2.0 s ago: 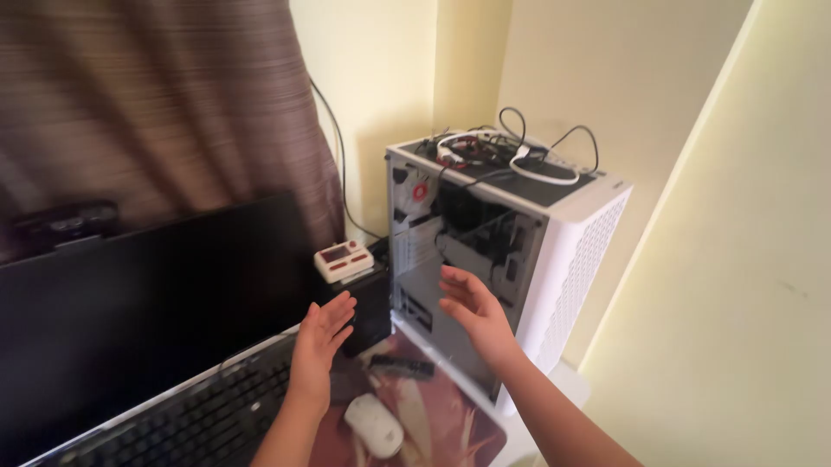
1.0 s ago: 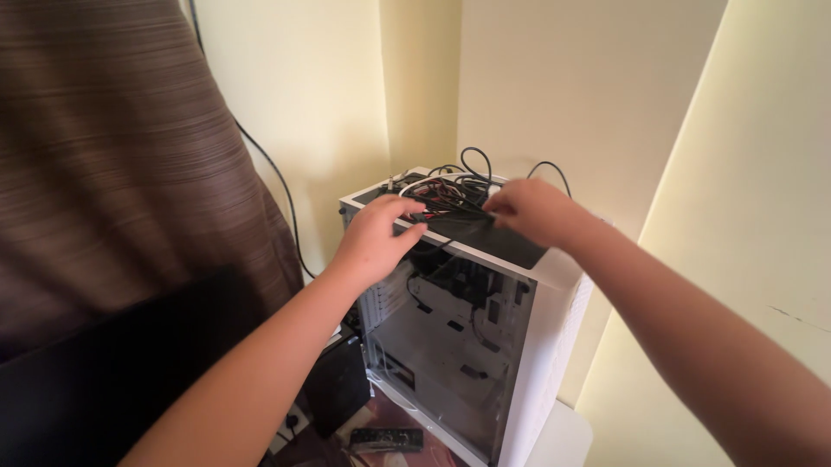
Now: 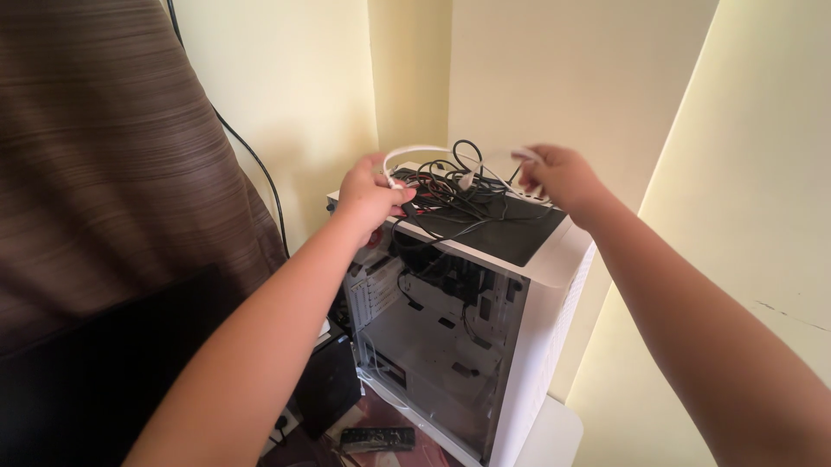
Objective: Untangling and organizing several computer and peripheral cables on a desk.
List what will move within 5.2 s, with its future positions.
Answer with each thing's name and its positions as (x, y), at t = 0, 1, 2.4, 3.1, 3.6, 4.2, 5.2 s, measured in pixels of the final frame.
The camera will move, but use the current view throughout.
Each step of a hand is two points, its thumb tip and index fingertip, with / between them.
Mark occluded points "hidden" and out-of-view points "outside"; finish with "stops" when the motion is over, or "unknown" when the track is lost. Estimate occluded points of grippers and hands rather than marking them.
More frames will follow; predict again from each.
white cable joined to a black lead: (448, 150) (424, 162) (3, 213) (71, 262) (72, 285) (220, 410) outside
tangle of black and red cables: (448, 192) (448, 192) (421, 179) (415, 187) (395, 112) (299, 426) outside
left hand: (408, 194)/(386, 157) (334, 185)/(311, 204) outside outside outside (140, 382)/(144, 423) outside
right hand: (526, 166)/(513, 156) (513, 158)/(514, 153) (434, 204)/(440, 183) (435, 209)/(438, 199) (408, 65)/(408, 76) (291, 408)/(276, 406) (404, 462)/(393, 457)

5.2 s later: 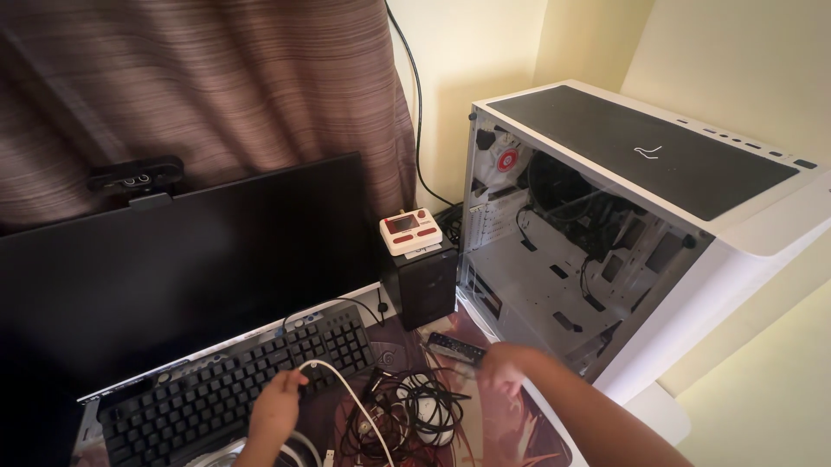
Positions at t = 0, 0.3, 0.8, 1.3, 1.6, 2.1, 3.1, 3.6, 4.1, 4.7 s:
white cable joined to a black lead: (353, 396) (356, 382) (383, 345) (437, 355) (459, 356) (440, 367) (435, 301) hidden hidden (444, 303)
white twist tie: (647, 152) (647, 152) (647, 152) (633, 158) (624, 162) (606, 169) hidden hidden hidden hidden
left hand: (295, 370)/(301, 382) (285, 348)/(293, 356) (312, 301)/(327, 309) (392, 307)/(400, 322) (427, 300)/(433, 317) (391, 318)/(404, 315) (321, 310)/(328, 317) (270, 382)/(283, 393) (238, 360)/(245, 379) (364, 253)/(367, 267)
right hand: (487, 393)/(476, 385) (505, 389)/(494, 384) (479, 405)/(475, 399) (614, 141)/(602, 120) (652, 159)/(621, 143) (584, 175)/(573, 168) (421, 213)/(423, 226) unknown

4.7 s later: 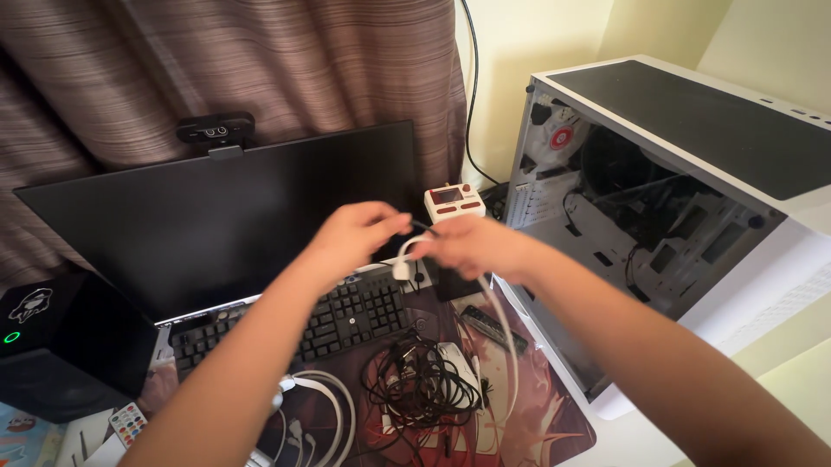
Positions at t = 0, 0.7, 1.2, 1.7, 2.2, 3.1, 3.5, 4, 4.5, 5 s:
white cable joined to a black lead: (474, 275) (559, 277) (559, 267) (524, 251) (527, 258) (436, 200) (561, 295) (420, 228) (327, 222) (427, 237)
left hand: (401, 219)/(402, 234) (238, 287)/(245, 318) (302, 355)/(306, 349) (450, 268)/(457, 271) (427, 237)/(445, 250) (388, 182)/(395, 176) (472, 277)/(467, 258) (376, 182)/(399, 194) (280, 156)/(301, 172) (455, 256)/(438, 240)
right hand: (431, 248)/(416, 251) (495, 246)/(487, 249) (506, 216)/(502, 219) (501, 220)/(493, 222) (486, 224)/(479, 230) (454, 242)/(451, 255) (455, 257)/(453, 261) (443, 218)/(437, 242) (458, 267)/(468, 289) (438, 204)/(439, 225)

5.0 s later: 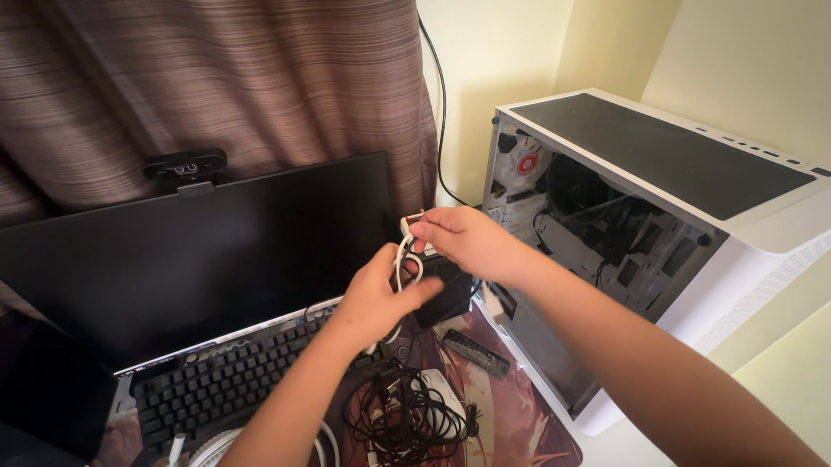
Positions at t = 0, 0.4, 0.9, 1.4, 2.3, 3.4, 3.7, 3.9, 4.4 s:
white cable joined to a black lead: (405, 263) (392, 268) (387, 267) (310, 248) (385, 288) (386, 292) (388, 277) (374, 252) (384, 257)
left hand: (433, 282)/(415, 266) (375, 232)/(391, 238) (389, 241)/(388, 243) (306, 203)/(299, 212) (389, 236)/(389, 263) (410, 257)/(408, 264) (387, 247)/(386, 240) (384, 236)/(391, 231) (410, 248)/(432, 253)
right hand: (414, 231)/(417, 252) (422, 245)/(406, 230) (407, 265)/(393, 251) (418, 296)/(401, 307) (417, 227)/(398, 233) (418, 242)/(412, 256) (410, 257)/(401, 243) (390, 268)/(396, 233) (406, 289)/(409, 281)

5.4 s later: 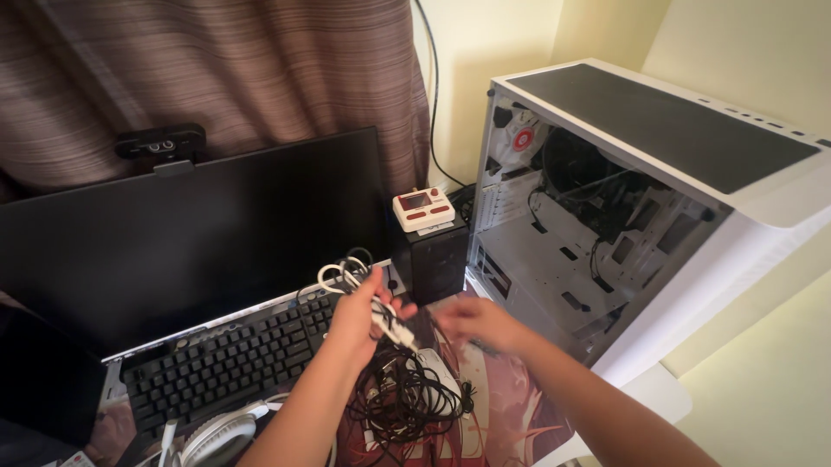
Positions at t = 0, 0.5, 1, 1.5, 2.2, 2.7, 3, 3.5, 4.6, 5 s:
white cable joined to a black lead: (366, 298) (408, 338) (411, 346) (410, 305) (414, 290) (409, 279) (420, 291) (439, 289) (413, 298) (409, 293)
white twist tie: hidden hidden hidden (448, 303) (438, 294) (445, 268) hidden hidden (448, 291) (429, 288)
left hand: (379, 269)/(383, 294) (427, 329)/(425, 352) (424, 329)/(433, 344) (438, 298)/(427, 304) (425, 278)/(430, 290) (424, 271)/(430, 285) (420, 295)/(407, 288) (419, 293)/(417, 288) (409, 278)/(419, 303) (407, 278)/(418, 301)
right hand: (446, 325)/(438, 323) (461, 369)/(470, 358) (465, 334)/(472, 340) (451, 294)/(453, 296) (438, 282)/(438, 283) (451, 274)/(445, 265) (455, 288)/(443, 285) (427, 305)/(446, 306) (454, 295)/(443, 282) (434, 295)/(435, 279)

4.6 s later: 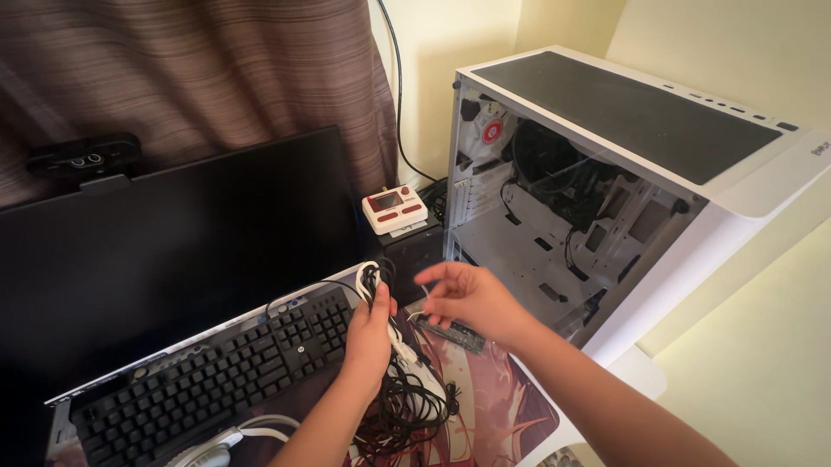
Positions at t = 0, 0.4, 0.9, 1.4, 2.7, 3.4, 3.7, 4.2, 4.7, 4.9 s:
white cable joined to a black lead: (386, 309) (381, 304) (380, 306) (389, 296) (386, 295) (397, 292) (397, 291) (408, 288) stops
white twist tie: (423, 298) (402, 297) (392, 306) hidden (409, 305) (414, 280) (398, 288) (403, 290) (405, 282) (407, 284)
left hand: (380, 287)/(393, 313) (377, 288)/(391, 311) (380, 292)/(390, 297) (418, 299)/(410, 293) (395, 286)/(408, 311) (383, 276)/(412, 280) (374, 279)/(404, 301) (391, 276)/(409, 277) (394, 279)/(403, 278) (401, 279)/(401, 282)
right hand: (430, 303)/(417, 290) (408, 305)/(408, 287) (401, 303)/(397, 301) (418, 289)/(409, 277) (423, 308)/(415, 310) (435, 284)/(427, 288) (413, 288)/(407, 293) stops

